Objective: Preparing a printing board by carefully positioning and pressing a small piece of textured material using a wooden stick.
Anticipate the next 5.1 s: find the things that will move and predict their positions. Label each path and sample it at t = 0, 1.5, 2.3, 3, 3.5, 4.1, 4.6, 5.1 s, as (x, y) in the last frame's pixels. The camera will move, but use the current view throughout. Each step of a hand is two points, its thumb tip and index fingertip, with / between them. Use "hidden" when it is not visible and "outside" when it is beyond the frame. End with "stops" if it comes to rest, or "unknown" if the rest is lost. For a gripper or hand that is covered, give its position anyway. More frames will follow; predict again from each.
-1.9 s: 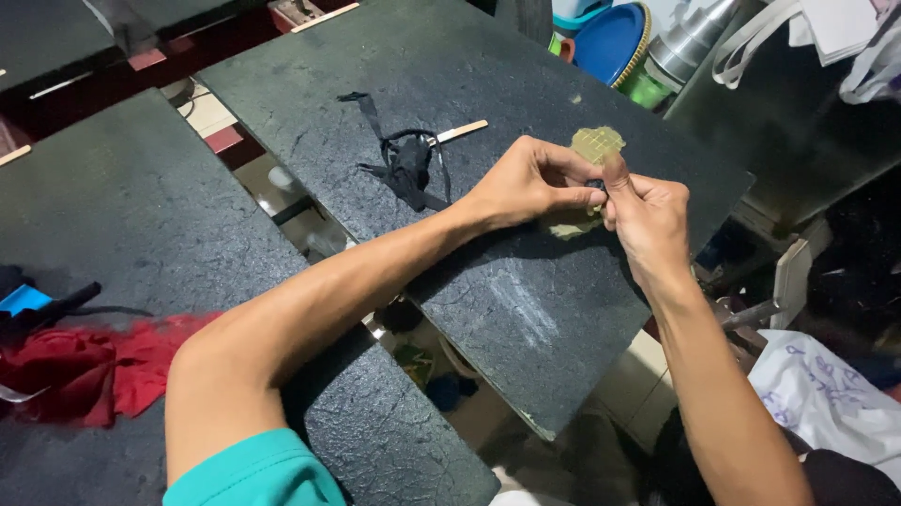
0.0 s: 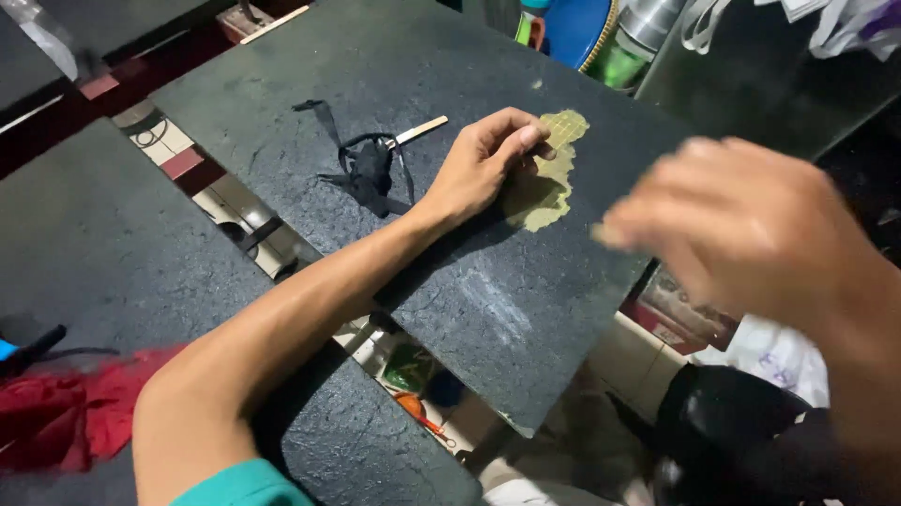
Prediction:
right hand: (639, 223)/(612, 245) (571, 204)/(565, 214) (570, 208)/(558, 207) (577, 204)/(571, 220) (564, 218)/(558, 210) (554, 217)/(568, 222) (564, 213)/(561, 210) (554, 217)/(562, 222)

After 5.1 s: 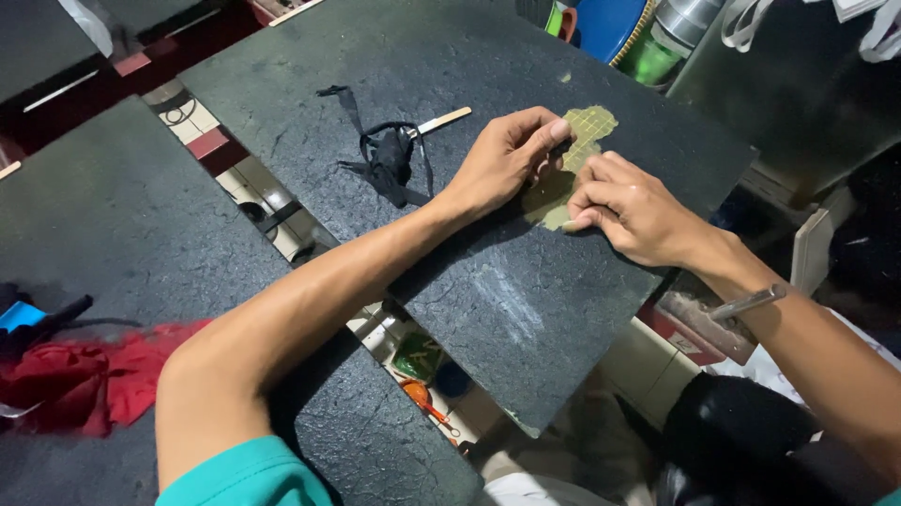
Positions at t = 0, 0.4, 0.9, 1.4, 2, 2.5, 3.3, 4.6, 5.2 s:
left hand: (565, 122)/(570, 143) (566, 124)/(572, 141) (560, 125)/(573, 128) (543, 98)/(549, 155) (560, 128)/(573, 119) (572, 133)/(571, 140) (542, 138)/(575, 122) (560, 142)/(575, 121) (562, 132)/(568, 143)

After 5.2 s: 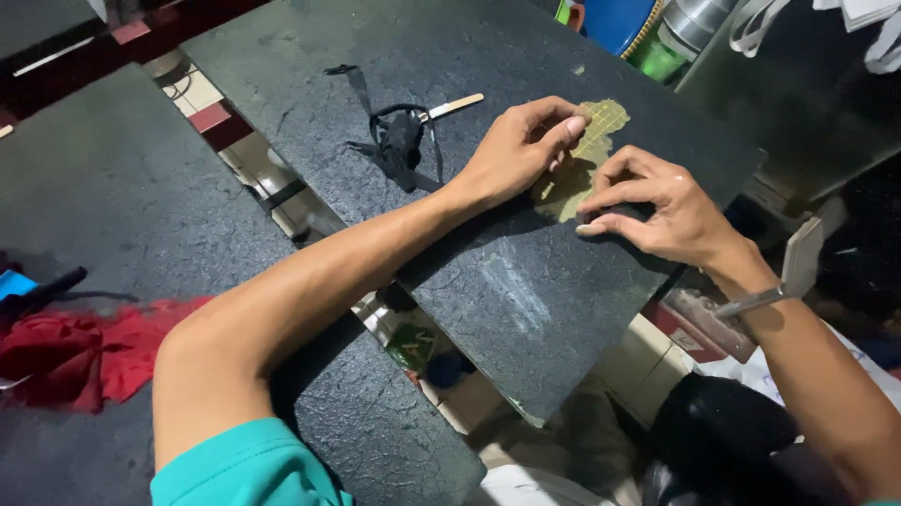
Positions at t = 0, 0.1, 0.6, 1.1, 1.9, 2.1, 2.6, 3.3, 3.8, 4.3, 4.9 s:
left hand: (582, 120)/(586, 132) (581, 121)/(586, 133) (582, 121)/(585, 134) (584, 125)/(587, 134) (582, 122)/(596, 121) (579, 124)/(593, 115) (583, 143)/(594, 117) (581, 147)/(591, 120) (582, 146)/(593, 120) (578, 145)/(591, 129) (580, 148)/(592, 129)
right hand: (589, 224)/(580, 209) (590, 223)/(581, 210) (596, 204)/(597, 215) (597, 206)/(594, 214) (594, 210)/(591, 213) (594, 205)/(590, 215) (598, 200)/(594, 213) (602, 200)/(598, 208) (599, 197)/(595, 205) (613, 215)/(589, 195) (616, 200)/(610, 171)

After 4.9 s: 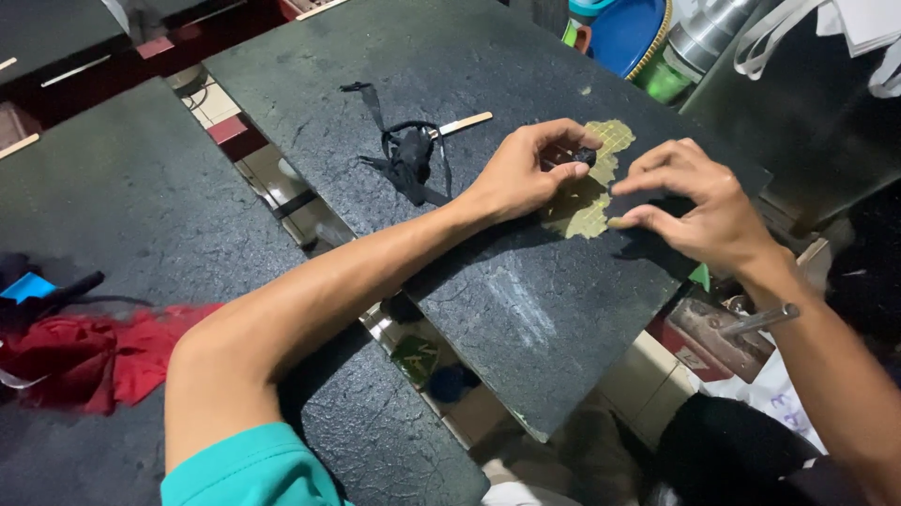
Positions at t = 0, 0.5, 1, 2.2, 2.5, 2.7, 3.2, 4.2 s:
left hand: (587, 167)/(599, 149) (600, 172)/(604, 148) (606, 177)/(598, 158) (580, 125)/(591, 155) (587, 123)/(568, 180) (593, 135)/(574, 172) (589, 154)/(604, 140) (575, 153)/(604, 135)
right hand: (622, 218)/(616, 190) (610, 218)/(601, 145) (596, 232)/(591, 144) (614, 205)/(599, 198) (618, 230)/(601, 224) (611, 223)/(605, 230) (612, 214)/(616, 234) (613, 227)/(607, 234)

